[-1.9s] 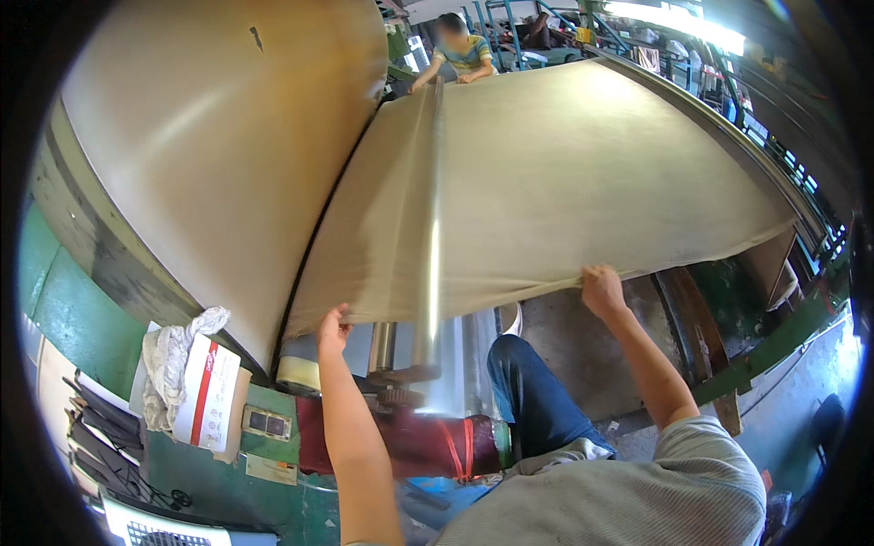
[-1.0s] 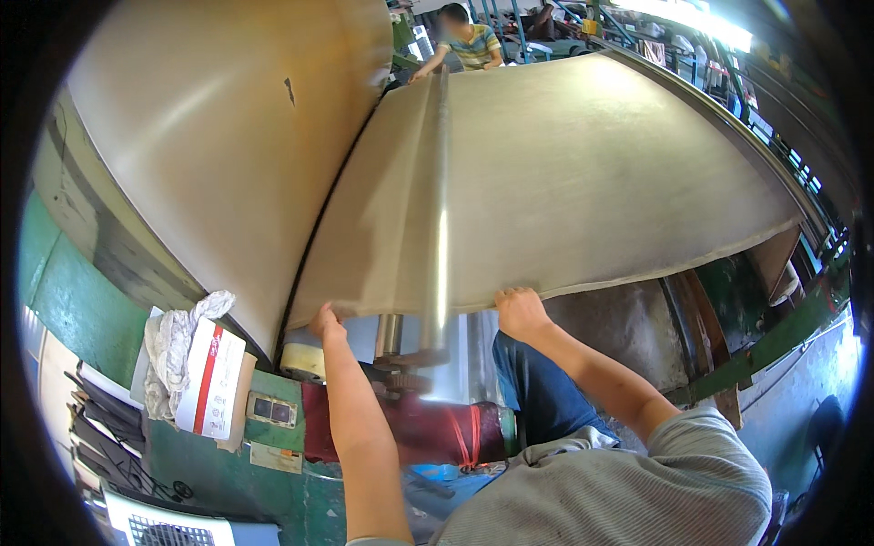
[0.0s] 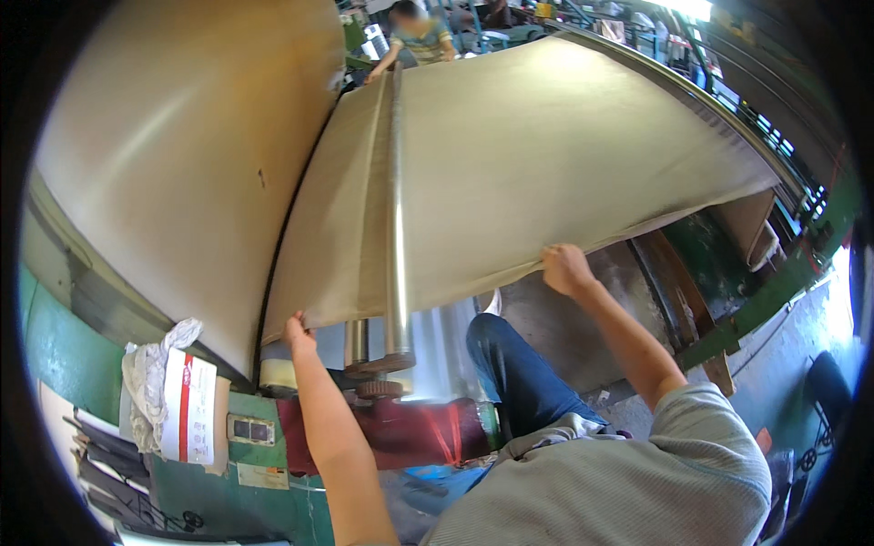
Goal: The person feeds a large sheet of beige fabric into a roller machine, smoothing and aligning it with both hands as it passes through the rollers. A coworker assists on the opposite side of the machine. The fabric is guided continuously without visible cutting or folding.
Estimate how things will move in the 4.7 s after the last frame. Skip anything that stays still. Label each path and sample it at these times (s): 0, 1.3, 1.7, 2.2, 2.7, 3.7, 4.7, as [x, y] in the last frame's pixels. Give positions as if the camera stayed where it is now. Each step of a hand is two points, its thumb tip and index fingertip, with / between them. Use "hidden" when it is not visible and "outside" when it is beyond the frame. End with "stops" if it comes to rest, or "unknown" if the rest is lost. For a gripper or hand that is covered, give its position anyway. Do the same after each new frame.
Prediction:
large beige fabric sheet: [492, 171] [514, 175] [521, 171] [524, 172] [519, 170] [515, 173] [506, 179]
right hand: [548, 265]/[548, 263] [435, 304]/[432, 297] [542, 259]/[543, 258] [490, 294]/[492, 289] [435, 312]/[437, 306] [514, 271]/[515, 269] [449, 296]/[442, 288]

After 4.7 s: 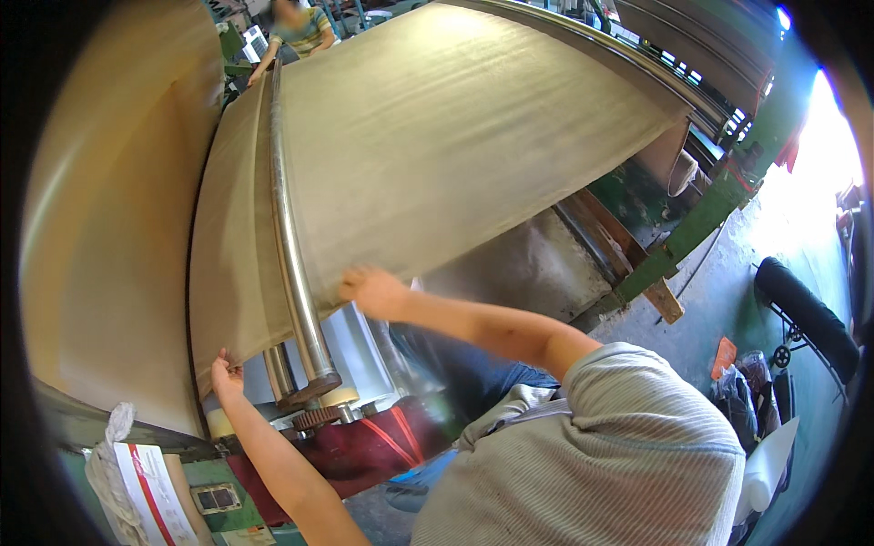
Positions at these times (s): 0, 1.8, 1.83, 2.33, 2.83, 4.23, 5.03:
large beige fabric sheet: [396, 157] [353, 163] [347, 164] [344, 158] [345, 155] [361, 155] [347, 161]
left hand: [225, 356]/[224, 345] [229, 349]/[225, 348] [230, 345]/[226, 344] [233, 336]/[235, 337] [241, 335]/[242, 331] [234, 336]/[217, 331] [301, 399]/[248, 393]
right hand: [359, 295]/[351, 289] [446, 226]/[440, 223] [445, 232]/[439, 231] [403, 278]/[397, 276] [357, 302]/[352, 298] [389, 315]/[373, 284] [388, 314]/[366, 242]

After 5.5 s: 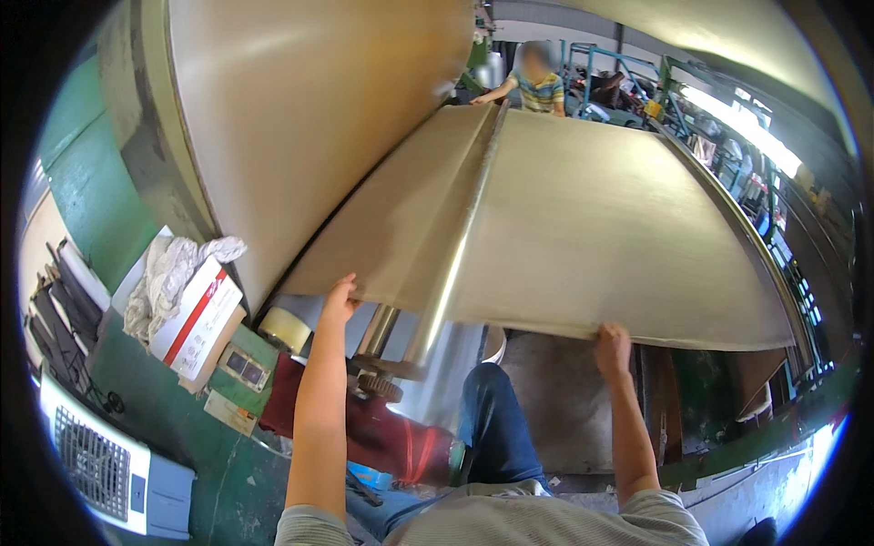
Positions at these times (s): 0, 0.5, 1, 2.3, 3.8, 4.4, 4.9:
large beige fabric sheet: [553, 232] [550, 242] [547, 232] [544, 238] [563, 243] [555, 225] [530, 215]
left hand: [353, 282]/[353, 273] [337, 292]/[340, 284] [315, 291]/[318, 291] [317, 289]/[315, 287] [325, 294]/[327, 288] [348, 288]/[352, 284] [366, 273]/[366, 273]
right hand: [604, 339]/[602, 334] [546, 369]/[544, 365] [546, 345]/[547, 314] [502, 352]/[503, 347] [530, 355]/[529, 352] [471, 342]/[472, 335] [560, 334]/[562, 321]

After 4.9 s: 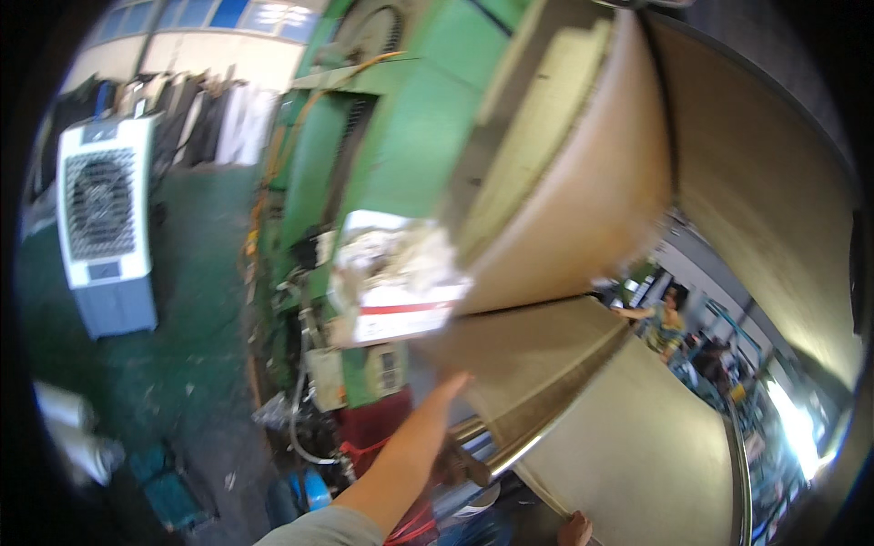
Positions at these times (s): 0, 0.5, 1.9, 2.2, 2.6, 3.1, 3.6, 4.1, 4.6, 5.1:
large beige fabric sheet: [621, 423] [597, 413] [596, 444] [603, 451] [609, 450] [610, 464] [602, 459] [606, 457] [603, 460] [600, 453]
left hand: [471, 375]/[470, 374] [457, 366]/[458, 370] [434, 360]/[435, 357] [436, 363]/[439, 360] [430, 358]/[434, 356] [421, 338]/[415, 339] [412, 337]/[416, 336] [424, 351]/[429, 350] stops
right hand: [563, 520]/[571, 512] [537, 497]/[536, 501] [536, 513]/[538, 507] [519, 494]/[520, 488] [530, 497]/[533, 488] [560, 526]/[561, 524] [528, 499]/[531, 495] [554, 508]/[560, 497] [553, 530]/[553, 529] [528, 504]/[529, 502]

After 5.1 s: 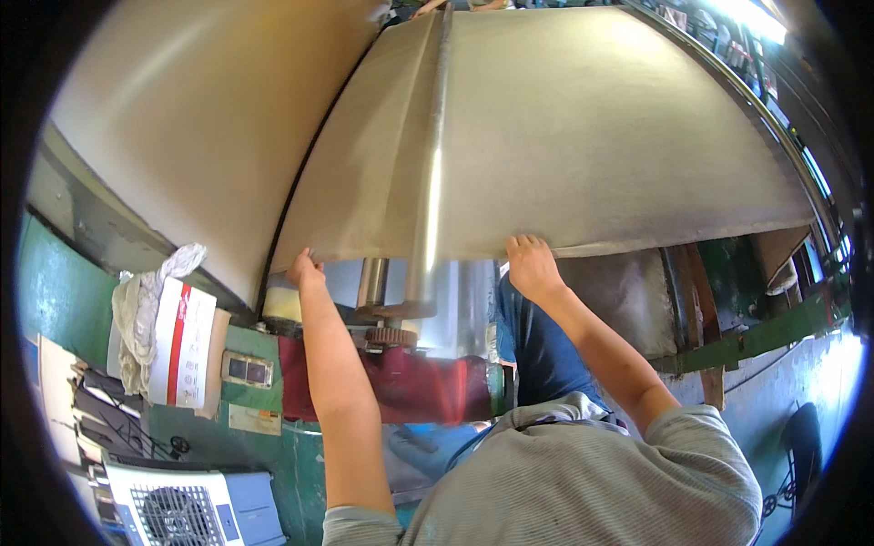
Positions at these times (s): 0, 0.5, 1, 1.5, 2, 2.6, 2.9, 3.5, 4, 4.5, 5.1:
large beige fabric sheet: [526, 136] [528, 140] [532, 148] [536, 147] [535, 146] [526, 142] [540, 147] [528, 127] [534, 120] stops
left hand: [304, 251]/[305, 248] [300, 252]/[299, 249] [296, 253]/[298, 245] [295, 255]/[297, 246] [313, 245]/[316, 240] [307, 249]/[310, 240] [321, 240]/[325, 234] stops
right hand: [516, 256]/[515, 252] [581, 224]/[576, 208] [578, 240]/[578, 240] [525, 247]/[526, 243] [480, 258]/[477, 249] [587, 236]/[585, 233] [558, 252]/[556, 248] [493, 253]/[490, 247] [586, 232]/[583, 231] [527, 249]/[526, 243] [543, 234]/[540, 223]

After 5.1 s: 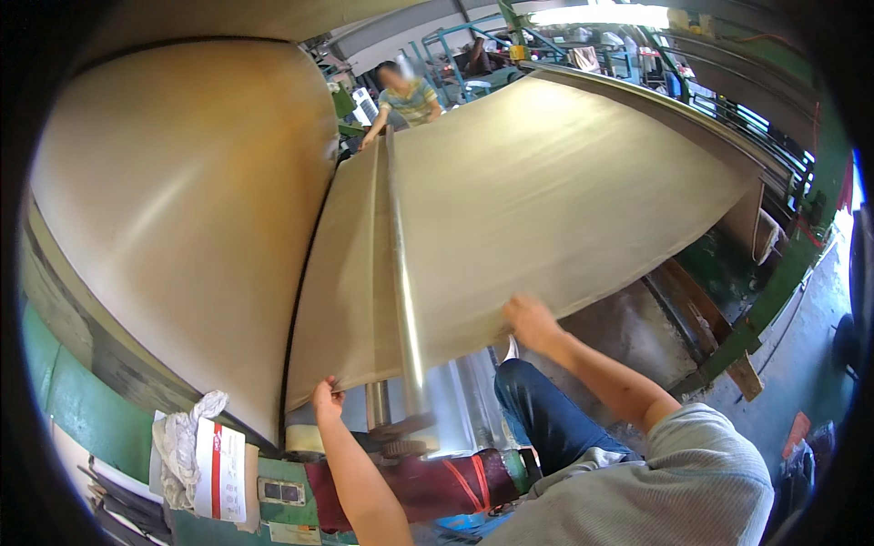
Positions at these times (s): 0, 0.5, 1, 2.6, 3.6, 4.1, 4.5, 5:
large beige fabric sheet: [485, 225] [504, 224] [496, 223] [501, 220] [488, 225] [493, 233] [488, 231] [478, 228]
left hand: [328, 382]/[330, 377] [310, 388]/[312, 384] [321, 385]/[319, 376] [331, 377]/[334, 369] [314, 386]/[317, 379] [313, 387]/[312, 380] [321, 386]/[320, 377] [335, 383]/[338, 374]
right hand: [518, 324]/[512, 315] [553, 317]/[556, 314] [510, 344]/[511, 340] [498, 353]/[497, 350] [556, 315]/[555, 313] [515, 353]/[513, 350] [478, 361]/[477, 357] [518, 327]/[509, 317]

